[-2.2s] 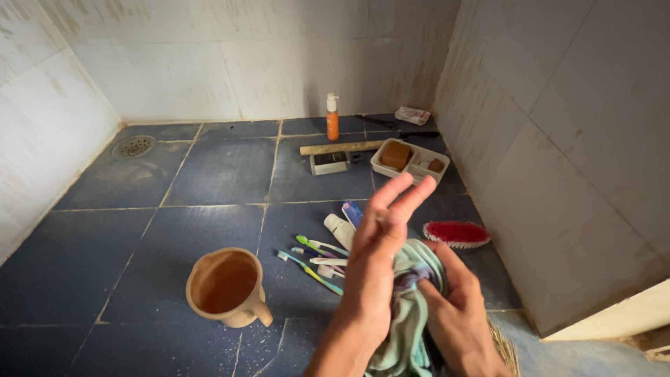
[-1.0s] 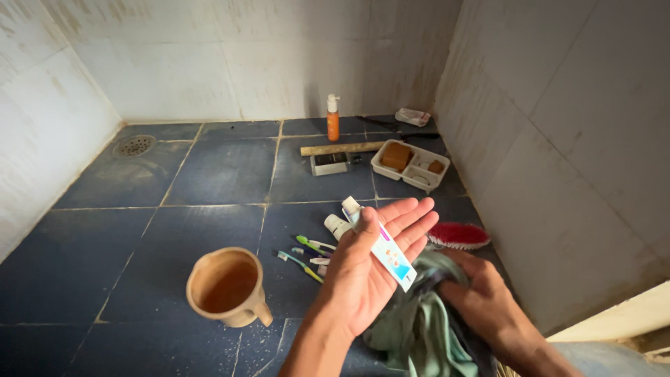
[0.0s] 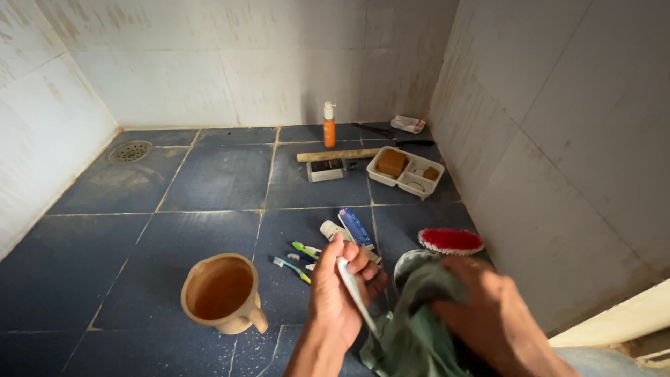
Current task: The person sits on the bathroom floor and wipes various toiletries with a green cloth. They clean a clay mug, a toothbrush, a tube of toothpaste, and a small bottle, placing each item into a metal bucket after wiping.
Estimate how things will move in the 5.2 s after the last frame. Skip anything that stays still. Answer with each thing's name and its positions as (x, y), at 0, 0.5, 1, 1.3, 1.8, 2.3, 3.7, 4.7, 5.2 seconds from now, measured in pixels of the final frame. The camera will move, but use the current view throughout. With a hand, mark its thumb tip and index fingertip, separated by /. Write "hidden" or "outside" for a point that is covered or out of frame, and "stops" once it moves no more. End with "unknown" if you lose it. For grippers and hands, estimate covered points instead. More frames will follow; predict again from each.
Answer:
green cloth with dark trim: (421, 319) (373, 312) (366, 320) (387, 358) (391, 328) (395, 332) (400, 345) stops
small white toothpaste tube with colorful print: (357, 294) (356, 284) (355, 273) (354, 289) (370, 263) (369, 267) (374, 269) (416, 291) (421, 278)
left hand: (341, 234)/(350, 258) (346, 246)/(366, 271) (346, 240)/(361, 254) (341, 232)/(356, 244) (356, 227)/(382, 238) (352, 217)/(374, 230) (354, 233)/(364, 221) (429, 273)/(409, 264) (411, 269)/(412, 263)
right hand: (433, 300)/(438, 252) (374, 357)/(359, 311) (380, 344)/(360, 308) outside/(396, 354) (384, 294)/(393, 262) (409, 316)/(395, 281) (411, 357)/(403, 282) (420, 294)/(404, 304) (440, 282)/(462, 304)

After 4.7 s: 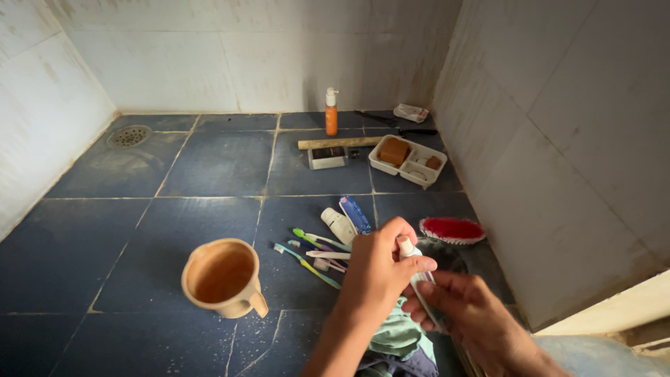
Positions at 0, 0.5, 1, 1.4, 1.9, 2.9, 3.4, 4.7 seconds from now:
small white toothpaste tube with colorful print: (421, 279) (425, 267) (465, 299) (514, 303) outside hidden hidden hidden
left hand: (435, 260)/(415, 251) (417, 256)/(418, 251) (438, 278)/(446, 276) (497, 271)/(493, 273) outside outside outside (402, 191)/(404, 192)
right hand: (425, 282)/(408, 291) (445, 270)/(465, 293) (455, 277)/(456, 294) (515, 293)/(499, 252) outside outside outside (461, 187)/(449, 181)

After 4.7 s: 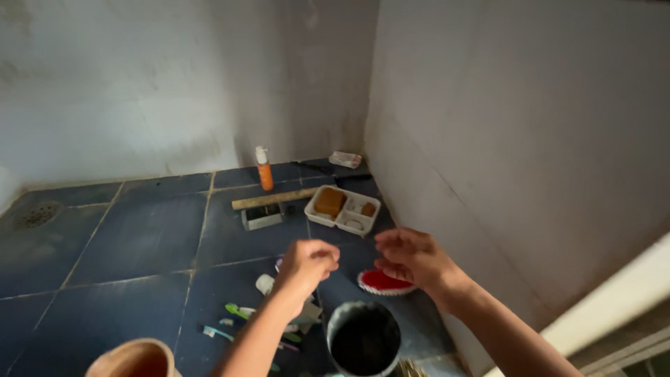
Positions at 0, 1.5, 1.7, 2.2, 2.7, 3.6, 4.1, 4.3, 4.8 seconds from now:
clear bottle with black cap and label: (264, 216) (264, 216) (264, 216) (264, 216) (275, 214) (254, 263) (253, 311) (251, 328) (273, 345)
left hand: (337, 258)/(340, 258) (337, 289)/(332, 279) (342, 295)/(327, 276) (331, 280)/(329, 273) (267, 232)/(263, 201) (249, 263)/(264, 263) (229, 313)/(276, 307) (261, 337)/(260, 308) (287, 354)/(281, 330)
right hand: (390, 251)/(380, 244) (355, 296)/(351, 268) (352, 302)/(352, 271) (357, 299)/(329, 250) (355, 297)/(327, 249) (354, 291)/(323, 249) (314, 331)/(301, 309) outside (377, 345)/(368, 315)

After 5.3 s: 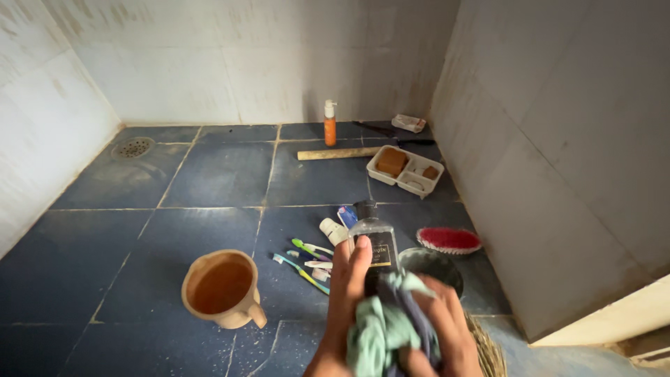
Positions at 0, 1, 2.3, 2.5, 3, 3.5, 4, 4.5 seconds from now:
green cloth with dark trim: (389, 327) (461, 309) (442, 307) (436, 295) (433, 331) (391, 333) (418, 324) (396, 339)
clear bottle with black cap and label: (375, 253) hidden (406, 255) (407, 305) (418, 274) (394, 249) (382, 245) (380, 274)
left hand: (364, 246)/(375, 243) (447, 321)/(428, 264) (409, 263)/(400, 234) (413, 254)/(416, 232) (401, 251)/(429, 244) (381, 230)/(395, 225) (399, 230)/(403, 235) (380, 232)/(381, 237)
right hand: (410, 340)/(413, 292) (445, 242)/(454, 225) (442, 266)/(437, 230) (438, 266)/(429, 225) (436, 302)/(438, 236) (405, 329)/(403, 246) (421, 292)/(424, 234) (401, 303)/(395, 278)

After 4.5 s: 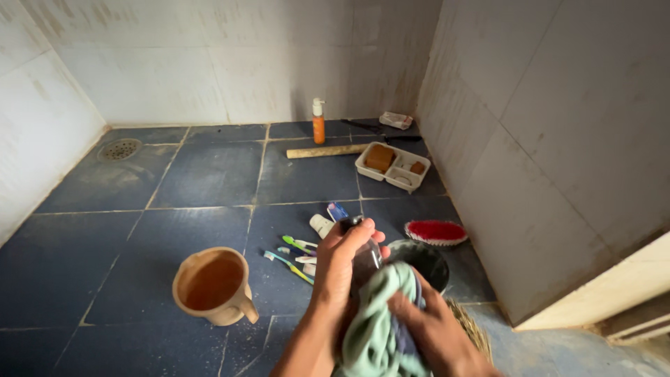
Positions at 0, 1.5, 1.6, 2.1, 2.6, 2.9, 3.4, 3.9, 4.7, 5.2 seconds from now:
green cloth with dark trim: (381, 323) (394, 335) (401, 324) (391, 325) (407, 289) (377, 280) (425, 312) (433, 298) (433, 313) (435, 281)
clear bottle with black cap and label: (366, 262) (348, 237) (347, 243) (360, 270) (358, 266) (349, 262) (364, 262) (403, 284) (404, 253) (369, 239)
left hand: (366, 222)/(368, 227) (306, 189)/(311, 195) (301, 192)/(317, 203) (334, 222)/(352, 240) (325, 227)/(344, 236) (332, 226)/(364, 229) (329, 212)/(332, 219) (398, 228)/(409, 237) (376, 203)/(404, 215) (387, 262)/(374, 222)
right hand: (387, 289)/(382, 267) (400, 330)/(410, 288) (412, 311)/(416, 275) (364, 304)/(374, 259) (411, 308)/(425, 234) (376, 330)/(366, 254) (456, 269)/(439, 263) (441, 236)/(420, 236) (424, 275)/(422, 267) (454, 244)/(447, 239)

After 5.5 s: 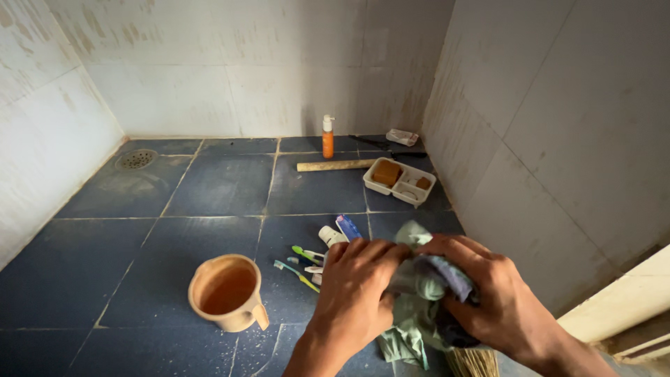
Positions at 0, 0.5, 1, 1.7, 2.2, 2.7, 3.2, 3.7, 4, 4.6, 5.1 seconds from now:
green cloth with dark trim: (424, 293) (445, 320) (427, 284) (451, 304) (419, 320) (447, 307) (408, 323) (421, 319) (424, 314) (396, 286) (420, 351)
clear bottle with black cap and label: (385, 259) (394, 273) (403, 286) (409, 277) (407, 251) (427, 265) (386, 234) (369, 224) (355, 256) (358, 268) (381, 287)
left hand: (385, 292)/(403, 253) (380, 294)/(411, 258) (400, 243)/(398, 242) (381, 237)/(405, 250) (415, 244)/(411, 240) (445, 259)/(437, 247) (373, 208)/(397, 211) (372, 212)/(361, 201) (310, 228)/(346, 228) (320, 251)/(367, 251) (373, 250)/(373, 252)
right hand: (447, 296)/(420, 246) (474, 276)/(444, 284) (428, 257)/(428, 217) (451, 242)/(418, 254) (416, 279)/(412, 252) (475, 234)/(459, 224) (425, 286)/(424, 267) (461, 290)/(427, 283) (444, 275)/(443, 244) (407, 328)/(388, 293) (424, 296)/(414, 259)

